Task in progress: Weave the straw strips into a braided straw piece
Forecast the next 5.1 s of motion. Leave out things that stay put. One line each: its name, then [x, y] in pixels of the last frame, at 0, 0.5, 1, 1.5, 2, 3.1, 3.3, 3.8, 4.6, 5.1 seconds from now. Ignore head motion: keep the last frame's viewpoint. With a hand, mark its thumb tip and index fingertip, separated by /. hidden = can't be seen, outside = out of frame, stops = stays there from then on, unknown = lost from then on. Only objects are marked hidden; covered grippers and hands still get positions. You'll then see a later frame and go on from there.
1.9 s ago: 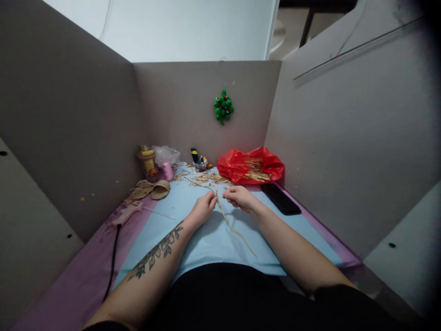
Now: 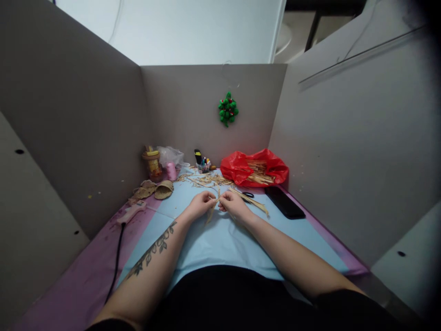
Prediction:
left hand: [218, 201]/[217, 201] [217, 203]/[219, 206] [224, 207]/[225, 208] [221, 203]/[222, 206] [221, 203]/[218, 209] [217, 205]/[216, 206] [216, 202]/[214, 204] [215, 197]/[211, 202] [220, 200]/[214, 202] [217, 194]/[212, 197]
right hand: [219, 200]/[221, 202] [221, 201]/[221, 204] [223, 199]/[225, 199] [218, 203]/[221, 202] [220, 204]/[221, 204] [217, 206]/[217, 210] [214, 207]/[213, 211] [217, 198]/[217, 201] [217, 202]/[219, 205] [215, 195]/[216, 198]

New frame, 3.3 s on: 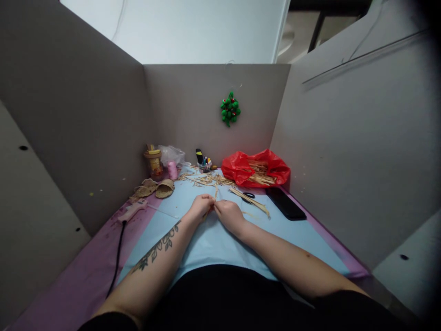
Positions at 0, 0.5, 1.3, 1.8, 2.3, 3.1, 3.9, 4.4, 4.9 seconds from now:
braided straw piece: [216, 200] [214, 198] [217, 201] [214, 197] [208, 194] [211, 194] [215, 197] [213, 195] [213, 195]
left hand: [217, 202]/[215, 203] [216, 197]/[212, 201] [221, 200]/[215, 202] [218, 194]/[213, 196] [211, 196]/[208, 196] [212, 197]/[211, 199] [213, 193]/[213, 193] [216, 198]/[210, 200] [215, 197]/[212, 199]
right hand: [215, 207]/[214, 210] [218, 198]/[218, 201] [218, 201]/[220, 204] [216, 195]/[217, 198] [208, 196]/[209, 198] [209, 196]/[212, 198] stops

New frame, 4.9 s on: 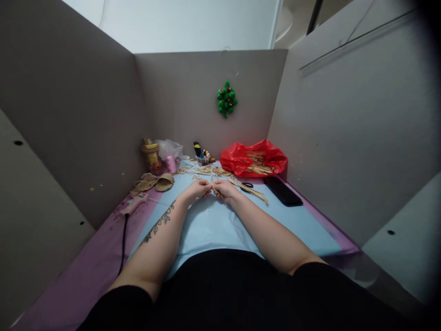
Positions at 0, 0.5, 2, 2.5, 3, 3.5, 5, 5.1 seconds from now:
right hand: [210, 187]/[213, 188] [210, 186]/[214, 188] [211, 181]/[212, 179] [209, 183]/[210, 186] stops

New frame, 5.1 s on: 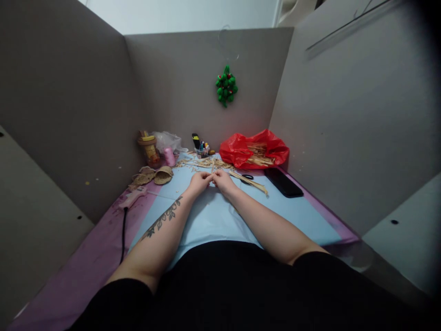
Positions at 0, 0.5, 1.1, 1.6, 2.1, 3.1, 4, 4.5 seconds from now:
braided straw piece: [212, 176] [211, 176] [211, 179] [208, 176] [202, 178] [210, 180] stops
left hand: [214, 176]/[215, 180] [212, 176]/[211, 181] [211, 176]/[209, 181] [211, 178]/[208, 180] [204, 174]/[203, 178] [210, 177]/[210, 180] stops
right hand: [212, 177]/[212, 178] [212, 176]/[213, 179] [212, 179]/[214, 181] [210, 181]/[208, 184] [199, 189]/[201, 184] [206, 177]/[210, 180] [210, 178]/[213, 179] [211, 178]/[215, 178]

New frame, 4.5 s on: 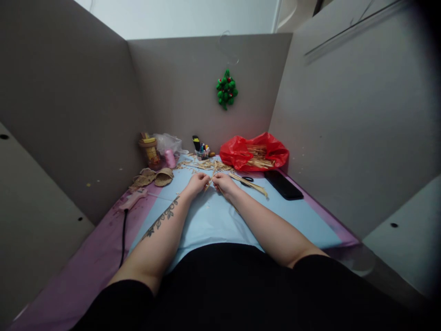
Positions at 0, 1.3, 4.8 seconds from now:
long wide straw strip: [249, 184] [249, 184] [223, 186]

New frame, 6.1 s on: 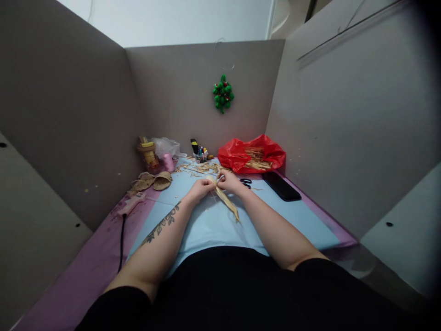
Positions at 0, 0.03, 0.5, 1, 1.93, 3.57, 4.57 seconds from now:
braided straw piece: [212, 184] [212, 184] [210, 185] [209, 185] [190, 178] [204, 172] [208, 174]
long wide straw strip: [222, 194] [222, 194] [221, 193] [221, 191] [245, 172] [295, 154] hidden
left hand: [217, 186]/[215, 189] [217, 185]/[215, 189] [215, 183]/[213, 186] [214, 181]/[211, 183] [193, 166]/[192, 167] [205, 172]/[202, 173] [209, 173]/[207, 175]
right hand: [219, 185]/[217, 179] [219, 186]/[217, 179] [217, 183]/[220, 176] [219, 183]/[221, 178] [245, 166]/[249, 163] [296, 151]/[293, 152] unknown

